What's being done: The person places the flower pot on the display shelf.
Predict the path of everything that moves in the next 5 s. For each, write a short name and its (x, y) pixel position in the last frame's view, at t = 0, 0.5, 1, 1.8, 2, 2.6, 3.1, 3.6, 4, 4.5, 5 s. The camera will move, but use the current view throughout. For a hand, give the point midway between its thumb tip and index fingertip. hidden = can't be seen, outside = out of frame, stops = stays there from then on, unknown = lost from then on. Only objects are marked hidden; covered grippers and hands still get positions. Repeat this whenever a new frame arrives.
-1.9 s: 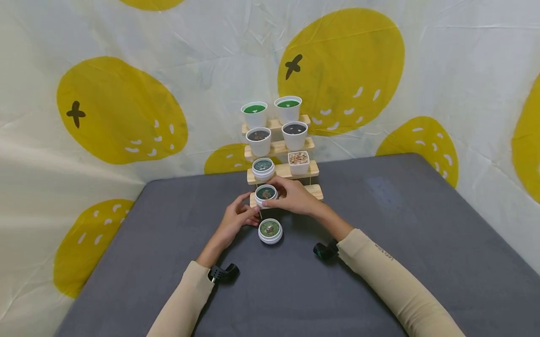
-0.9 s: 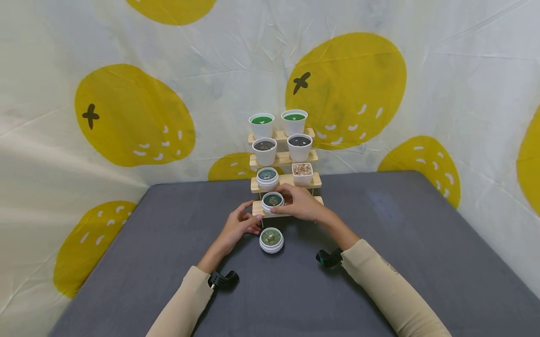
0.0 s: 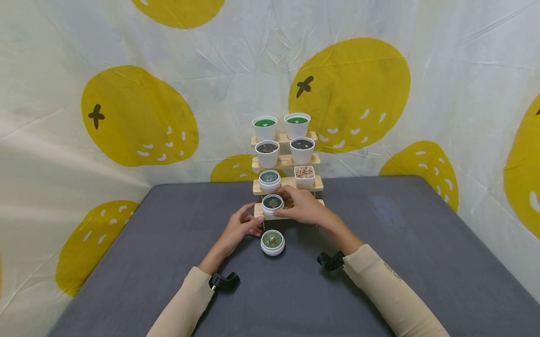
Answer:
right hand: (279, 205) (282, 206) (284, 220) (282, 240) (281, 240) (279, 242) stops

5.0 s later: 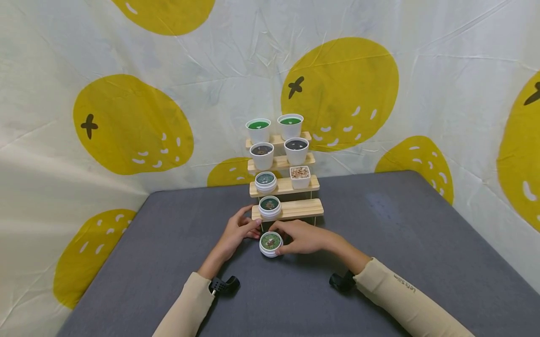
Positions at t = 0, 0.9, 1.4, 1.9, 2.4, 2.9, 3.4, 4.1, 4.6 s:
round white pot with olive green filling: (271, 243) (271, 243) (269, 242) (269, 241) (269, 242) (269, 244) (270, 239) (284, 215) (299, 200)
right hand: (277, 245) (276, 245) (275, 243) (275, 243) (275, 243) (270, 245) (271, 240) (285, 216) (301, 200)

